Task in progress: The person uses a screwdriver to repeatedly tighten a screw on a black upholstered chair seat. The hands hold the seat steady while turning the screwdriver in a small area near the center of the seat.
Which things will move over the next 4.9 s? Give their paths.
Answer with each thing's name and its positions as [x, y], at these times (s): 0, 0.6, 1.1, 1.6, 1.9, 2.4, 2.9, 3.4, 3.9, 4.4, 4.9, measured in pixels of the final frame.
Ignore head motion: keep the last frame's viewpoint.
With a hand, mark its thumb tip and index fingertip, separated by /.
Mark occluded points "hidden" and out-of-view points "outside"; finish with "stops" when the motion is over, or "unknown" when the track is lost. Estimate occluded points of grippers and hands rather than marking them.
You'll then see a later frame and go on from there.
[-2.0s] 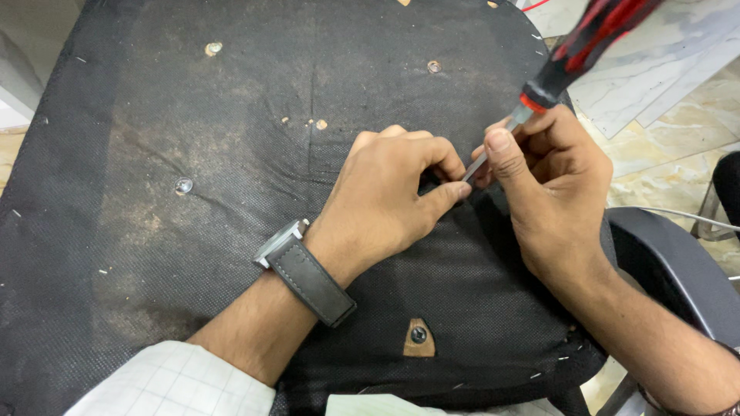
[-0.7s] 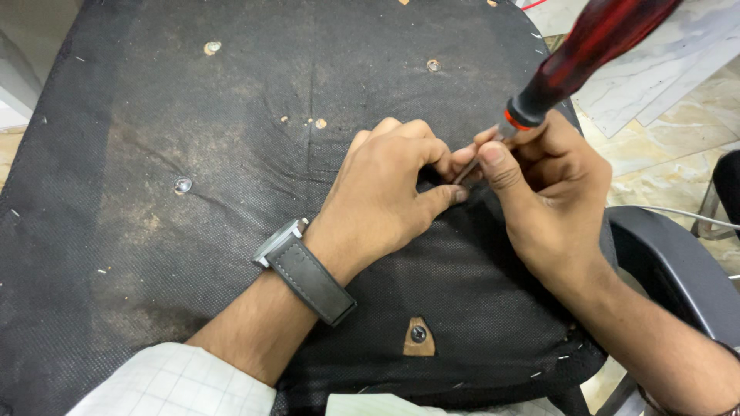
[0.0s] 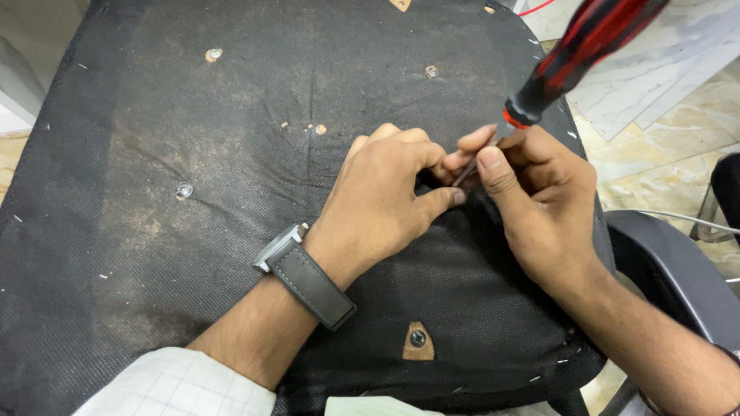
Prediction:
red and black screwdriver: [533, 98] [524, 98] [511, 100] [483, 102] [484, 98] [494, 92] [513, 106] [497, 82] [504, 84] [522, 85] [518, 93]
right hand: [487, 152]/[474, 153] [482, 154]/[474, 155] [472, 162]/[471, 157] [463, 167]/[455, 160] [463, 166]/[465, 154] [463, 163]/[465, 159] [459, 168]/[464, 163] [498, 144]/[455, 139] [518, 155]/[460, 140] [473, 155]/[468, 155] [468, 164]/[465, 167]

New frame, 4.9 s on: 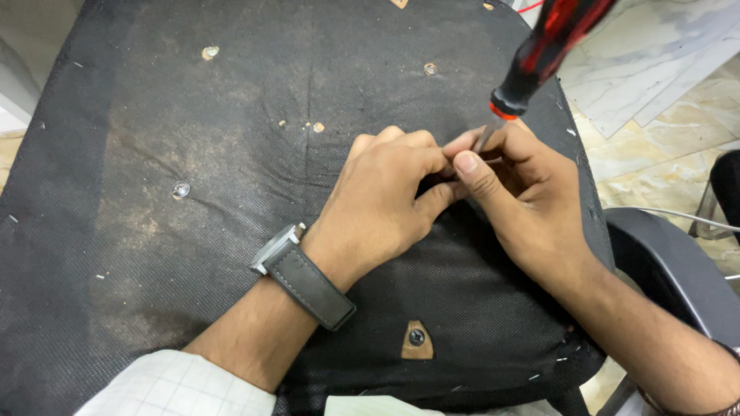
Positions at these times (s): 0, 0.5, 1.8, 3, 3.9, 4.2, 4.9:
red and black screwdriver: [517, 91] [520, 108] [484, 113] [502, 102] [502, 98] [506, 99] [510, 111]
right hand: [467, 163]/[464, 166] [460, 166]/[452, 155] [452, 174]/[452, 163] [462, 166]/[464, 161] [463, 169]/[463, 164] [461, 167]/[459, 160] [459, 171]/[469, 161]

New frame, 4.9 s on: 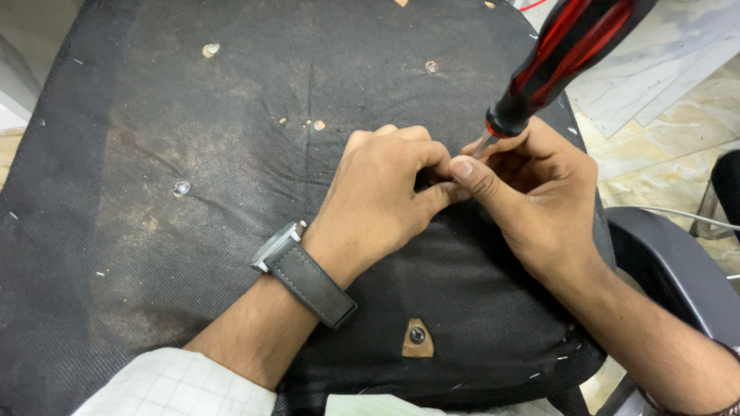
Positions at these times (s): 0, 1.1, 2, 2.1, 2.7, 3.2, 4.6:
red and black screwdriver: [515, 109] [518, 90] [520, 102] [524, 101] [531, 98] [532, 102] [521, 104]
right hand: [462, 168]/[472, 159] [473, 158]/[470, 155] [470, 160]/[479, 156] [475, 159]/[476, 156] [483, 153]/[472, 149] [480, 152]/[484, 143] [472, 159]/[475, 154]

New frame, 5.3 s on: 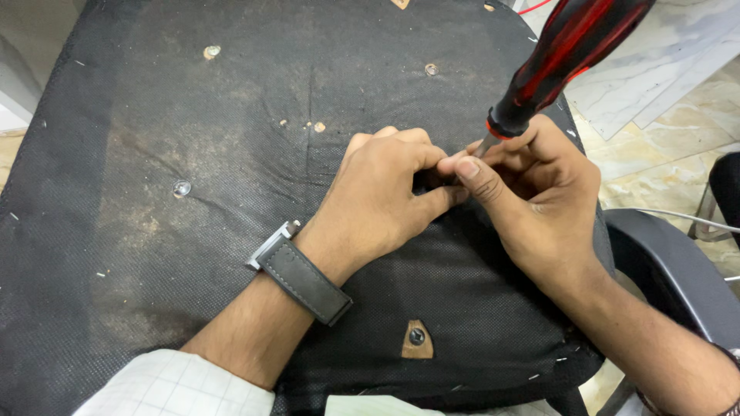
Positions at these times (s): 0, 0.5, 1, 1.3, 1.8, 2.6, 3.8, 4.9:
red and black screwdriver: [517, 107] [513, 99] [512, 100] [508, 105] [524, 89] [529, 102] [502, 101] [516, 97]
right hand: [467, 162]/[479, 151] [472, 160]/[471, 152] [470, 161]/[476, 154] [462, 167]/[471, 155] [475, 159]/[476, 160] [467, 166]/[477, 157] [468, 168]/[462, 156] [467, 164]/[475, 158]

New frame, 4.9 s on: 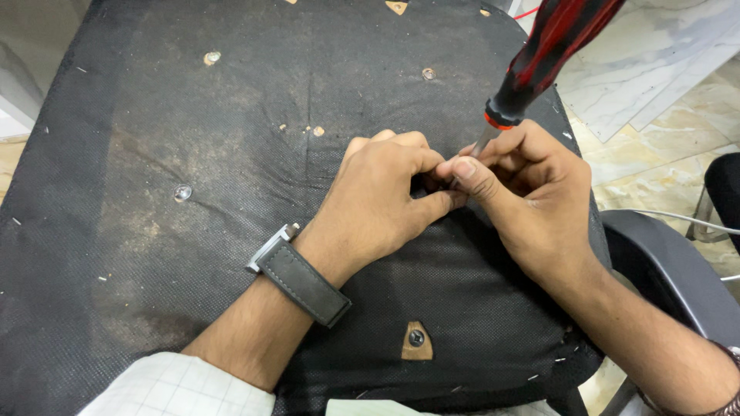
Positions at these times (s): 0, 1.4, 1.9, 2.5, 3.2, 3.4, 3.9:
red and black screwdriver: [512, 98] [505, 98] [502, 102] [493, 108] [500, 118] [499, 119] [502, 100]
right hand: [465, 165]/[472, 159] [466, 164]/[462, 161] [462, 168]/[468, 163] [456, 175]/[471, 167] [451, 178]/[462, 161] [452, 176]/[464, 164] [455, 170]/[464, 162]

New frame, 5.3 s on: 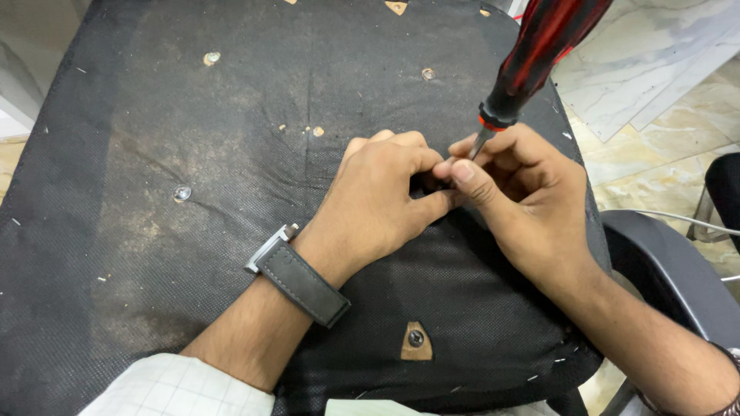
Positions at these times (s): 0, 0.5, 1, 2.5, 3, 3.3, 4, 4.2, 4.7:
red and black screwdriver: [506, 101] [506, 103] [508, 93] [504, 98] [526, 122] [524, 117] [510, 103] [512, 112] [508, 104]
right hand: [464, 167]/[469, 158] [470, 167]/[463, 166] [472, 161]/[462, 169] [460, 167]/[470, 163] [468, 175]/[468, 165] [462, 174]/[470, 157] [467, 168]/[457, 172] [460, 174]/[472, 153] [463, 173]/[465, 168]

